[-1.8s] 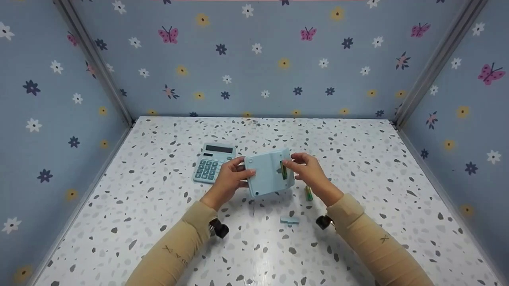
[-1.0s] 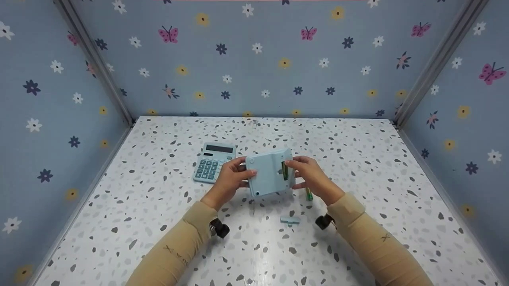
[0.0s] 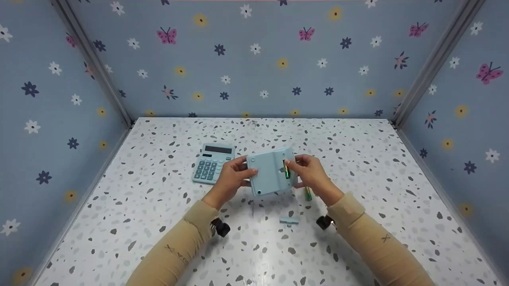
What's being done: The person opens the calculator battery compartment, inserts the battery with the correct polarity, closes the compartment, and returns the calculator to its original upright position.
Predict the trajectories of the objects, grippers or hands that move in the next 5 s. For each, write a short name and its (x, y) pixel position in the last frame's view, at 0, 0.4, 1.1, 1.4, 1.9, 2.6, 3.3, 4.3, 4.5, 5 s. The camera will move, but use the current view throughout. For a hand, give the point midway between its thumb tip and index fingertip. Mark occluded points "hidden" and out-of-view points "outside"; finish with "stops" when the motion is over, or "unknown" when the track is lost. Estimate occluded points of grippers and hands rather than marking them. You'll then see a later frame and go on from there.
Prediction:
green and yellow battery: (287, 170) (286, 170) (284, 167) (281, 166) (279, 166) stops
left hand: (253, 160) (252, 159) (250, 157) (247, 156) (244, 157) stops
right hand: (282, 156) (282, 158) (283, 157) (286, 161) (288, 172) (285, 186) (281, 205) (280, 219) stops

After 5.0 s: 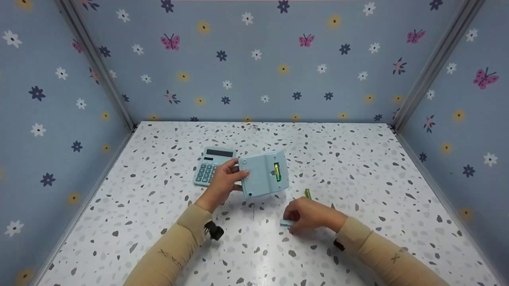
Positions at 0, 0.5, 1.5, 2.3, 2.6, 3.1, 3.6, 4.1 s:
light blue battery cover: (288, 223) (287, 224) (288, 205) (286, 187) (285, 183) (284, 175) (284, 172) (283, 169)
right hand: (281, 223) (282, 223) (280, 205) (278, 186) (278, 181) (277, 175) (276, 170) (275, 169)

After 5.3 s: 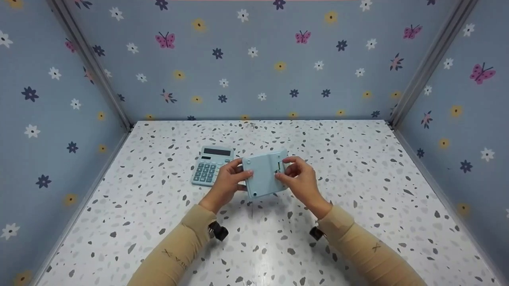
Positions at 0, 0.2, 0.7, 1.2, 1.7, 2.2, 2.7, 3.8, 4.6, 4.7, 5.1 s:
left hand: (248, 162) (248, 162) (247, 163) (247, 163) (249, 165) (251, 169) (253, 174) (259, 181) stops
right hand: (273, 166) (273, 166) (273, 165) (278, 162) (278, 163) (280, 168) (280, 174) (283, 174) (285, 161) stops

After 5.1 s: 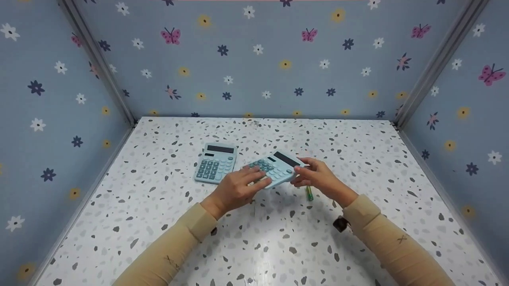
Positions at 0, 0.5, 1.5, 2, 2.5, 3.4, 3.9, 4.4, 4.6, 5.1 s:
light blue calculator: (274, 168) (274, 167) (280, 167) (280, 172) (279, 175) (279, 156) (279, 148) (278, 144) (277, 145) (273, 152)
left hand: (262, 179) (263, 179) (254, 166) (251, 154) (257, 162) (256, 148) (256, 140) (255, 137) (254, 139) (251, 144)
right hand: (289, 159) (287, 160) (294, 157) (293, 157) (290, 157) (294, 142) (293, 139) (291, 137) (289, 138) (286, 144)

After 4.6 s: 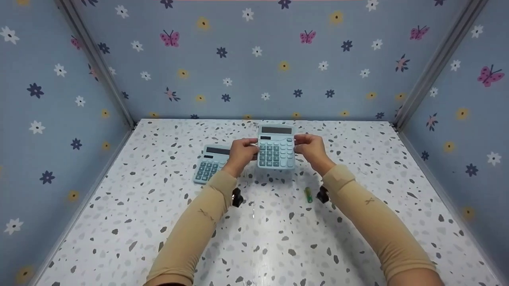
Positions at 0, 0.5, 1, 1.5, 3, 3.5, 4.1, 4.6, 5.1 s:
light blue calculator: (276, 147) (272, 153) (272, 158) stops
left hand: (253, 141) (250, 146) (252, 152) (250, 155) (238, 144) (228, 147) (217, 151) (206, 152) (196, 152)
right hand: (288, 139) (285, 146) (286, 148) (284, 152) (280, 144) (274, 146) (264, 154) (253, 161) (245, 162)

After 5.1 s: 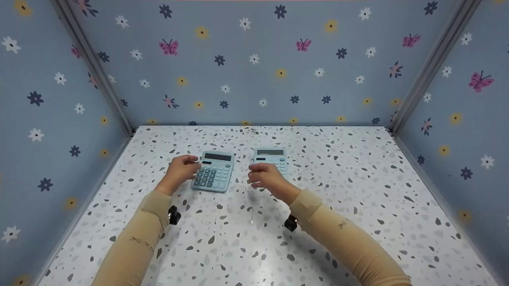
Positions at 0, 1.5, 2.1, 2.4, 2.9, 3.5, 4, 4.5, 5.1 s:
light blue calculator: (213, 172) (213, 171) (214, 173) (215, 173) (218, 166) (221, 163) (229, 166) (238, 171) (249, 179)
left hand: (194, 158) (191, 161) (191, 165) (193, 166) (195, 160) (198, 154) (207, 158) (216, 163) (228, 169)
right hand: (243, 168) (225, 172) (225, 174) (226, 173) (229, 168) (233, 162) (241, 165) (249, 172) (261, 181)

